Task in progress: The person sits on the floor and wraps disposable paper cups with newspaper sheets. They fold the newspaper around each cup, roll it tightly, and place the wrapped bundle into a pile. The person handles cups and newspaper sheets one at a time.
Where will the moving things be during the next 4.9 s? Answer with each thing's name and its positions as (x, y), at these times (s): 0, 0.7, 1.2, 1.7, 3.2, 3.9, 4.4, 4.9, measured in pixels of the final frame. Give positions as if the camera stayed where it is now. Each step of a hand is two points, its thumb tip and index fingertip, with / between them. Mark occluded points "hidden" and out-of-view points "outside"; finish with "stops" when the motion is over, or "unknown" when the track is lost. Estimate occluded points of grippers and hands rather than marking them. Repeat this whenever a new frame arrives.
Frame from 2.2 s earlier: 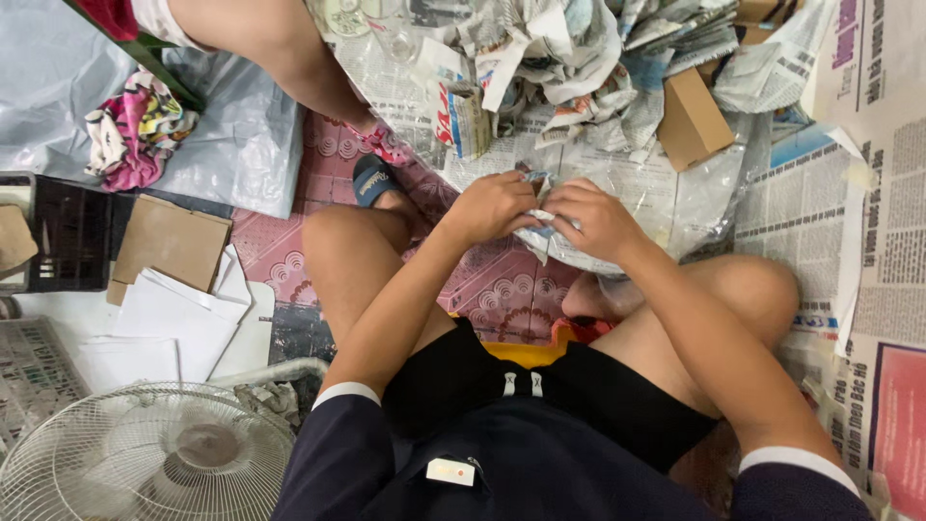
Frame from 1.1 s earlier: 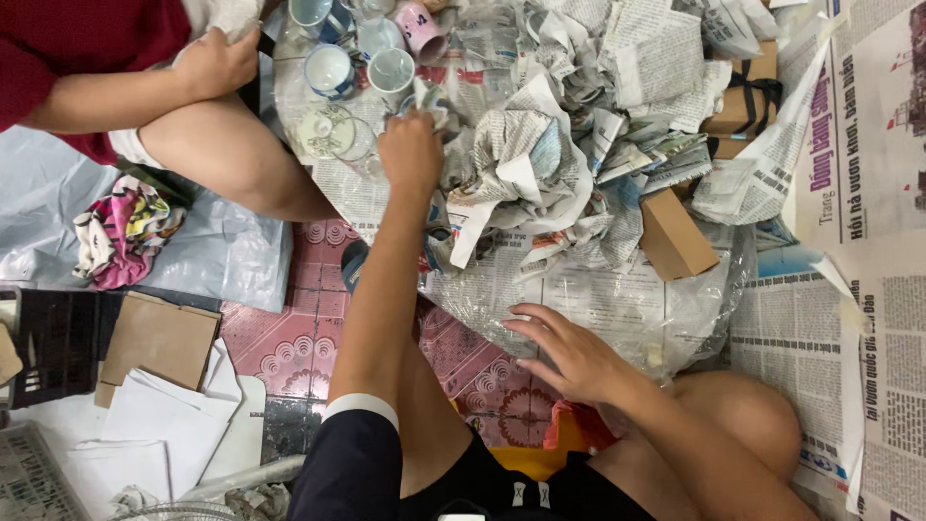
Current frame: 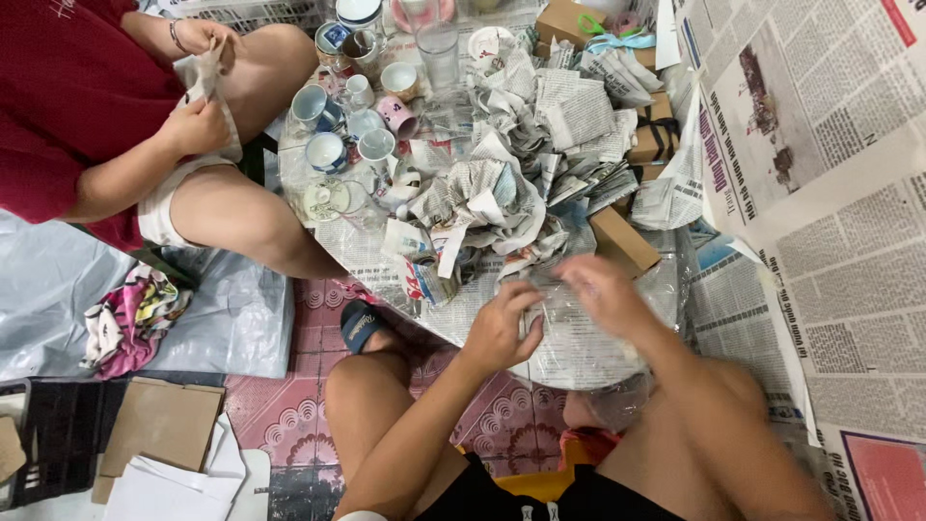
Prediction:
newspaper sheet with blue headline: hidden (576, 159) (536, 333) (511, 323) (534, 294) (544, 327) (540, 335) (570, 352)
left hand: (540, 318)/(538, 290) (517, 313)/(516, 281) (523, 336)/(522, 328) (525, 332)/(515, 321) (470, 302)/(476, 298) (509, 342)/(523, 332) (490, 314)/(501, 301) (508, 416)/(510, 412)
right hand: (566, 279)/(557, 274) (595, 195)/(599, 184) (555, 316)/(575, 286) (507, 378)/(524, 317) (598, 301)/(602, 278) (561, 322)/(556, 299) (572, 309)/(572, 306) (610, 271)/(611, 268)

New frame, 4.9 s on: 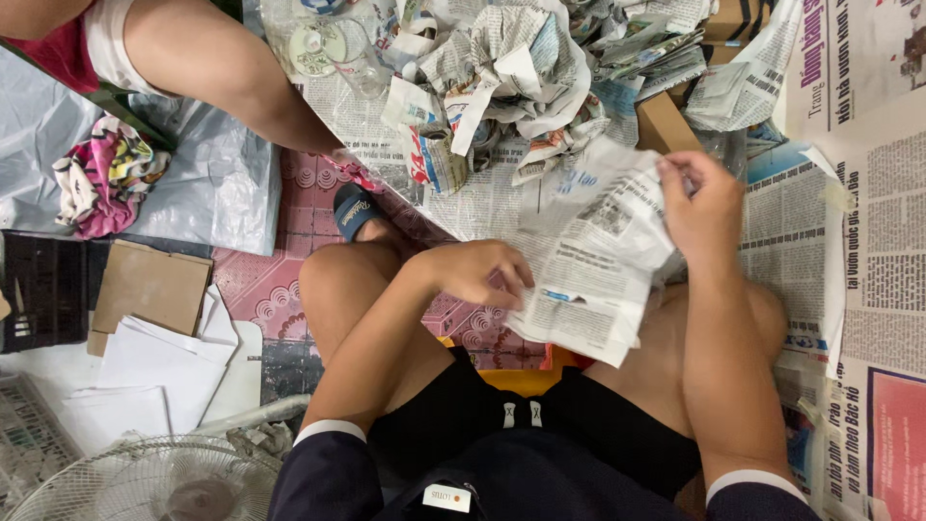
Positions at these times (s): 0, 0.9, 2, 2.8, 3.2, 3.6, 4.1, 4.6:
newspaper sheet with blue headline: (596, 253) (565, 256) (561, 266) (561, 264) stops
clear glass cup: (356, 55) (356, 55) (376, 51) (561, 194) (556, 191) (558, 195) (554, 193) (541, 192)
left hand: (518, 312)/(519, 308) (524, 257)/(516, 237) (347, 68)/(333, 70) (533, 198)/(528, 205) (533, 202)/(530, 208) (535, 219)/(516, 210) (537, 278)/(510, 216) (524, 193)/(507, 159)
right hand: (663, 164)/(665, 161) (541, 260)/(533, 223) (528, 260)/(519, 231) (531, 264)/(526, 239) (532, 267)/(527, 239) (575, 215)/(583, 166) (557, 217)/(555, 168) (548, 216)/(555, 165)

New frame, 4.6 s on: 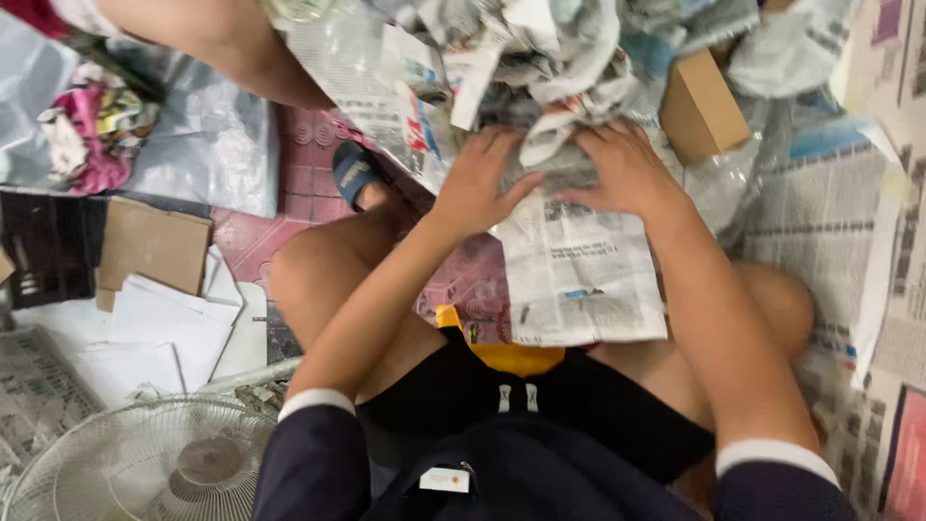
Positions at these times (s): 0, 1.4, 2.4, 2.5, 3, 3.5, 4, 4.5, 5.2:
newspaper sheet with blue headline: (579, 253) (575, 257) (545, 230) (540, 229) (534, 230) (528, 230) (531, 218) (546, 199) (541, 198)
left hand: (536, 179)/(518, 137) (562, 205)/(561, 147) (541, 193)/(533, 150) (539, 189)/(537, 144) (544, 194)/(533, 173) (537, 201)/(546, 177) (521, 197)/(543, 149) (520, 182)/(538, 144) (524, 203)/(540, 156)
right hand: (563, 200)/(574, 141) (583, 207)/(587, 156) (586, 158)/(588, 143) (582, 161)/(588, 135) (573, 175)/(573, 150) (555, 223)/(555, 168) (555, 212)/(559, 156) (558, 195)/(568, 147) (551, 212)/(563, 157)

